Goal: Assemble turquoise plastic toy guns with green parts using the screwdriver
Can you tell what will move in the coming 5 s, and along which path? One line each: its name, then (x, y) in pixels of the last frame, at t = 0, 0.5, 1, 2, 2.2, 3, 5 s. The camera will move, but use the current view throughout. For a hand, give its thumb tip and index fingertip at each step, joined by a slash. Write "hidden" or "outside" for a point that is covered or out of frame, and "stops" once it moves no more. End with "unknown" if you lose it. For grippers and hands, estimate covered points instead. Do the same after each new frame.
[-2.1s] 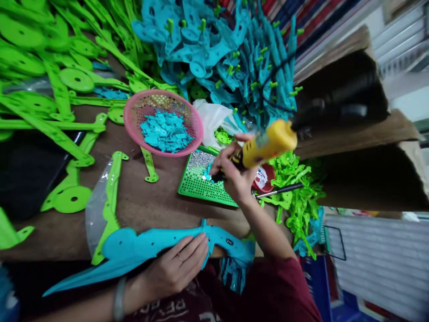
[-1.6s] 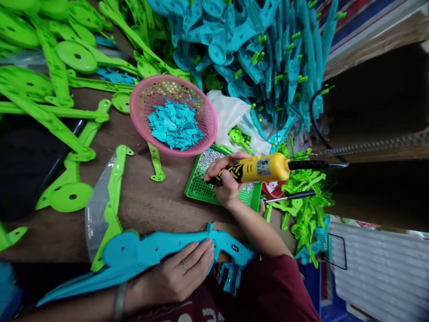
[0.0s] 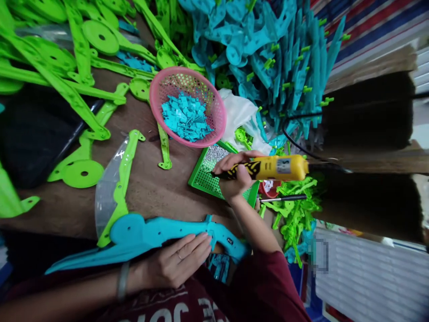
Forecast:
yellow electric screwdriver: (267, 168) (272, 174) (278, 267) (269, 196) (288, 208) hidden hidden
long turquoise toy gun with green blades: (174, 231) (177, 232) (177, 233) (177, 232) (179, 234) (179, 236) (195, 238)
left hand: (198, 265)/(211, 249) (198, 265)/(211, 248) (191, 265)/(205, 257) (197, 266)/(208, 252) (196, 259)/(209, 244) (194, 257)/(208, 246) (222, 256)/(227, 248)
right hand: (244, 170)/(243, 161) (245, 169)/(253, 159) (239, 272)/(251, 242) (240, 190)/(247, 183) (262, 205)/(267, 194) unknown

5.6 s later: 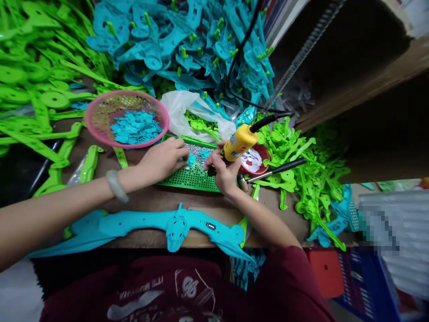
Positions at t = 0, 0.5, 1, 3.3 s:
yellow electric screwdriver: (236, 146) (224, 151) (206, 151) (249, 190)
left hand: (187, 160)/(185, 160) (186, 203)/(178, 204) (202, 230)/(194, 237) (210, 249)/(219, 234)
right hand: (212, 153)/(218, 147) (200, 162)/(203, 165) (187, 165)/(197, 155) (211, 201)/(216, 178)

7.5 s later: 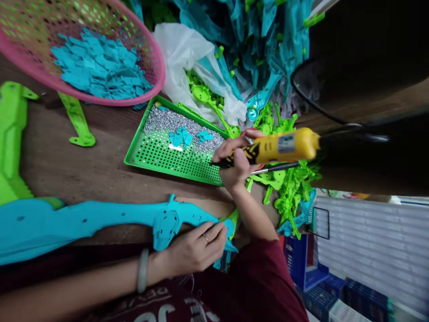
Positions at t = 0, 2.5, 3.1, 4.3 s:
yellow electric screwdriver: (271, 149) hidden hidden (189, 64)
long turquoise toy gun with green blades: (134, 215) (158, 230) (127, 247) (127, 221)
left hand: (218, 249)/(226, 238) (196, 257)/(201, 245) (204, 271)/(198, 265) (199, 265)/(212, 251)
right hand: (238, 146)/(235, 130) (215, 221)/(204, 206) (223, 249)/(221, 237) (160, 105)/(168, 59)

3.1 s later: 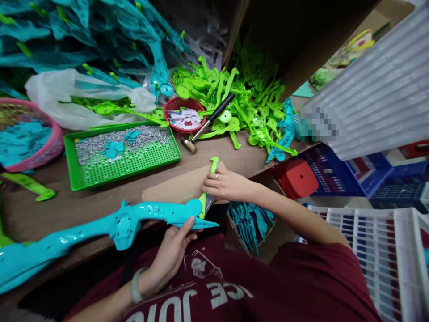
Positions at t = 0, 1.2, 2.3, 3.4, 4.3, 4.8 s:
yellow electric screwdriver: hidden outside (128, 95) hidden (125, 98) (123, 98)
long turquoise toy gun with green blades: (104, 226) (102, 214) (117, 214) (103, 212) (111, 212) (112, 214)
left hand: (194, 217)/(195, 218) (178, 213)/(183, 198) (193, 203)/(202, 197) (191, 201)/(195, 197) (190, 196)/(195, 186) (190, 195)/(195, 183)
right hand: (209, 196)/(204, 190) outside (99, 103)/(120, 97) unknown

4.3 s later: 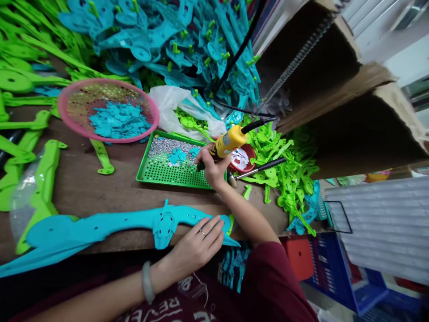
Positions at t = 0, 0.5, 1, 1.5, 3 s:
yellow electric screwdriver: (225, 145) (222, 143) (308, 271) (280, 269) (192, 163)
left hand: (216, 242)/(224, 232) (217, 240)/(225, 229) (213, 244)/(223, 229) (212, 242)/(223, 230) (42, 261)/(59, 261)
right hand: (203, 149)/(213, 139) (197, 146)/(206, 140) (265, 263)/(274, 239) (241, 259)/(256, 242) (155, 172)/(167, 151)

